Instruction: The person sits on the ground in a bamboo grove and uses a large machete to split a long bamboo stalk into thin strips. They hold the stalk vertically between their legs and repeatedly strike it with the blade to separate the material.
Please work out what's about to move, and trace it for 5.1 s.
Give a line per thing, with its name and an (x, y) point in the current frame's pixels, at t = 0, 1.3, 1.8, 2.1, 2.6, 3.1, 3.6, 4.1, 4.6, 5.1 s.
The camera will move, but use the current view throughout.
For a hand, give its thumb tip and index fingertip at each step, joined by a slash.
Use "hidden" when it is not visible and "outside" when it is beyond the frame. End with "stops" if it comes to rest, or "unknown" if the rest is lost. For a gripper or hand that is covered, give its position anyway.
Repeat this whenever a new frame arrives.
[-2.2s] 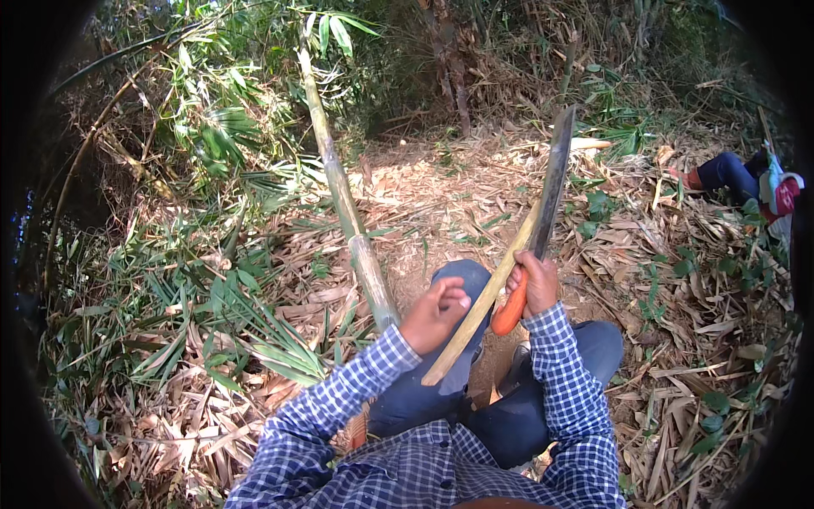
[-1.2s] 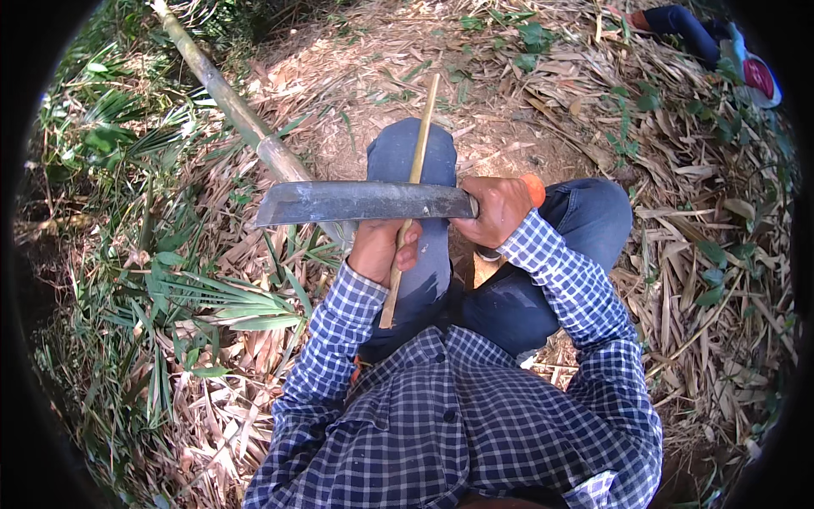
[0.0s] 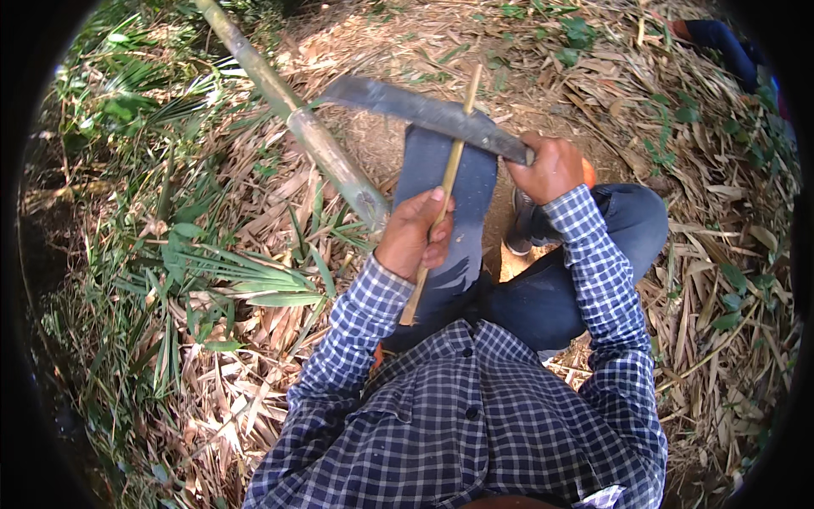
machete with orange handle: (455, 122) (458, 122) (456, 119) (469, 104) (496, 62) (440, 158) (463, 123) (451, 142) (444, 154) (456, 119)
thin bamboo strip: (445, 193) (453, 198) (447, 195) (444, 198) (434, 192) (435, 190) (429, 192) (423, 189) stops
left hand: (437, 190)/(452, 210) (447, 186)/(462, 210) (439, 191)/(455, 213) (437, 193)/(452, 214) (428, 180)/(448, 206) (425, 178)/(447, 209) (419, 179)/(438, 211) (411, 179)/(432, 212) (407, 181)/(434, 209) (407, 184)/(432, 213)
right hand: (507, 158)/(517, 149) (517, 155)/(530, 149) (509, 154)/(525, 151) (520, 143)/(530, 139) (523, 127)/(535, 127) (492, 174)/(508, 163) (504, 153)/(515, 147) (498, 151)/(502, 141) (485, 165)/(496, 156) (501, 144)/(503, 138)

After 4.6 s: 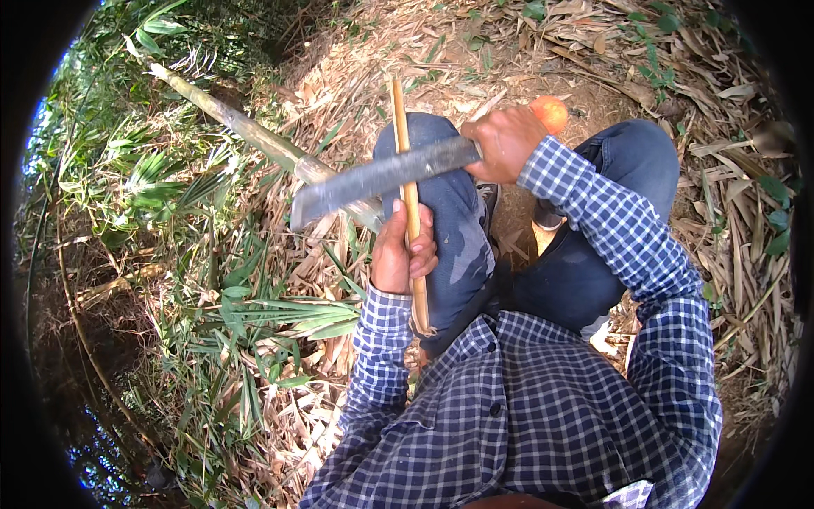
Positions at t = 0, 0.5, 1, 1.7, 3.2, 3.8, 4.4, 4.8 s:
machete with orange handle: (426, 162) (427, 123) (425, 171) (426, 125) (429, 123) (423, 189) (423, 180) (425, 161)
right hand: (468, 158)/(478, 144) (478, 131)/(481, 124) (467, 162)/(473, 144) (472, 127)/(479, 120) (477, 132)/(480, 122) (465, 178)/(473, 161) (469, 162)/(474, 152) (465, 157)/(474, 142)

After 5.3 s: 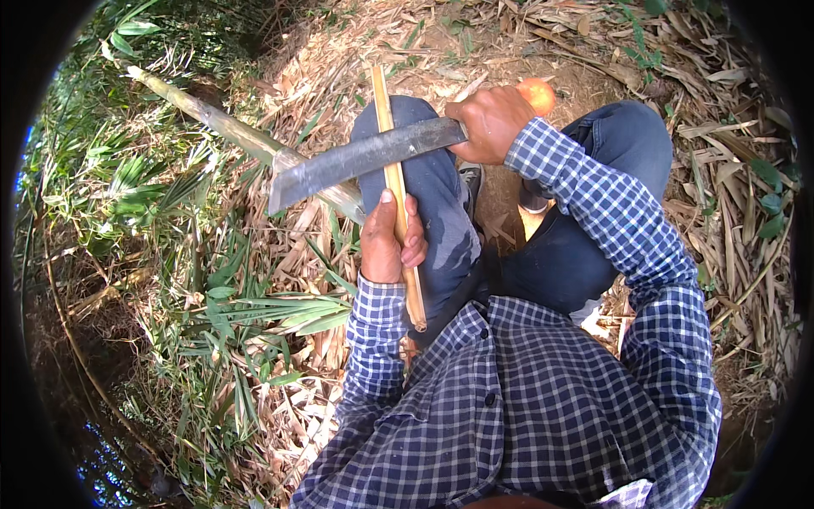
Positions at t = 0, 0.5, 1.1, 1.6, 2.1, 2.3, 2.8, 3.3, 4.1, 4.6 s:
machete with orange handle: (407, 143) (424, 55) (405, 123) (416, 159) (405, 101) (409, 150) (408, 118) (407, 129) (433, 36) (431, 52)
thin bamboo strip: (398, 195) (399, 191) (393, 196) (397, 194) (395, 194) (394, 195) (390, 191) (388, 198) (416, 182) (413, 174)
left hand: (385, 189)/(414, 206) (382, 190)/(413, 205) (383, 189)/(406, 191) (388, 190)/(410, 195) (386, 189)/(409, 194) (384, 188)/(406, 193) (381, 183)/(403, 189) (381, 192)/(402, 198) (401, 162)/(429, 177) (407, 157)/(429, 170)
right hand: (453, 128)/(460, 116) (463, 86)/(470, 74) (448, 135)/(458, 120) (460, 140)/(467, 127) (455, 119)/(458, 107) (457, 128)/(457, 116) (453, 122)/(460, 103) (453, 118)/(461, 108) (474, 81)/(483, 97) (471, 97)/(484, 98)

